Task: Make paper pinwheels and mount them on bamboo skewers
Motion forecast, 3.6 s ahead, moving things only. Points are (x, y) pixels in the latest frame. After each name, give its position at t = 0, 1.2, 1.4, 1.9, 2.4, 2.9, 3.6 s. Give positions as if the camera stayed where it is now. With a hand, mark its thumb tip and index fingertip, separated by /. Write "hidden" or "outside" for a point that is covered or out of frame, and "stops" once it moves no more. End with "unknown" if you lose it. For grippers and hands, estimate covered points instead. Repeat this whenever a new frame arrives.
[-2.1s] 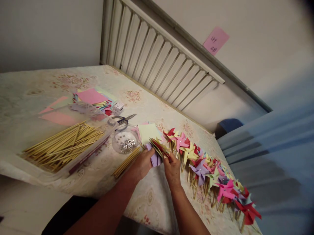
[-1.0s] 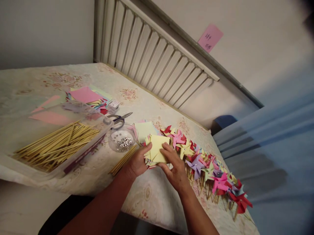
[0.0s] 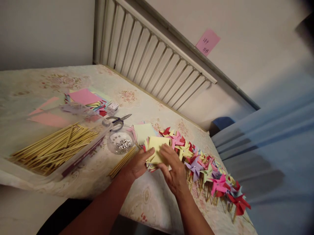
stack of paper squares with yellow top sheet: (157, 151) (161, 158) (160, 157) (164, 138) (149, 128) (144, 133) (139, 135)
left hand: (157, 148)/(161, 143) (161, 157)/(164, 152) (160, 156)/(163, 151) (157, 152)/(158, 149) (157, 158)/(158, 157) (156, 157)/(158, 156) (156, 164)/(158, 165)
right hand: (159, 162)/(160, 150) (168, 153)/(167, 149) (166, 153)/(165, 147) (168, 134)/(167, 130) (152, 124)/(151, 122) (148, 129)/(146, 127) (141, 130)/(140, 130)

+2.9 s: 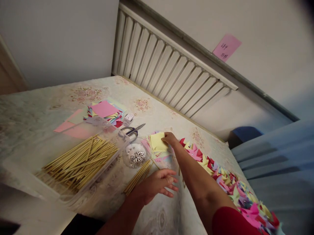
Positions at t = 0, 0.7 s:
left hand: (176, 178)/(176, 175) (176, 187)/(177, 187)
right hand: (162, 139)/(161, 137) (156, 141)/(154, 140)

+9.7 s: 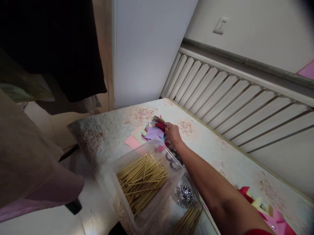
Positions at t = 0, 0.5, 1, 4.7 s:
stack of paper squares with red top sheet: (160, 123) (172, 120) (191, 125) outside
right hand: (166, 127)/(162, 125) (178, 121)/(175, 121) (198, 127)/(199, 126) outside

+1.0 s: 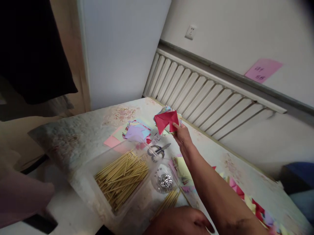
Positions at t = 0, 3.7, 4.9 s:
stack of paper squares with red top sheet: (167, 121) (222, 232) outside
right hand: (172, 123)/(173, 121) outside outside

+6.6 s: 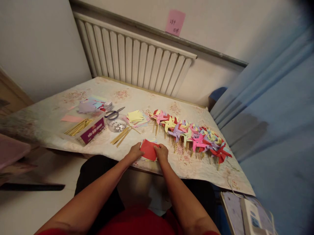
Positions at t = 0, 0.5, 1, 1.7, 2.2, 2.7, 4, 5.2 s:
left hand: (144, 154)/(145, 145) (142, 153)/(147, 146) (142, 154)/(147, 146) (143, 153)/(147, 145) (141, 147)/(143, 141) unknown
right hand: (155, 146)/(156, 149) (156, 148)/(158, 147) (142, 147)/(141, 141) (143, 154)/(146, 144) unknown

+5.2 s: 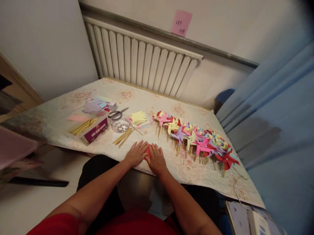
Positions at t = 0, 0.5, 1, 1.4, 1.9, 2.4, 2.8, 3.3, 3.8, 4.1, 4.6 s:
right hand: (145, 157)/(150, 146) (148, 160)/(152, 148) (159, 160)/(164, 149) (143, 162)/(147, 148) (144, 164)/(151, 150) (148, 166)/(155, 153) (158, 164)/(164, 151) (145, 165)/(150, 151) (147, 165)/(154, 151) (151, 165)/(157, 152) (166, 159)/(163, 155)

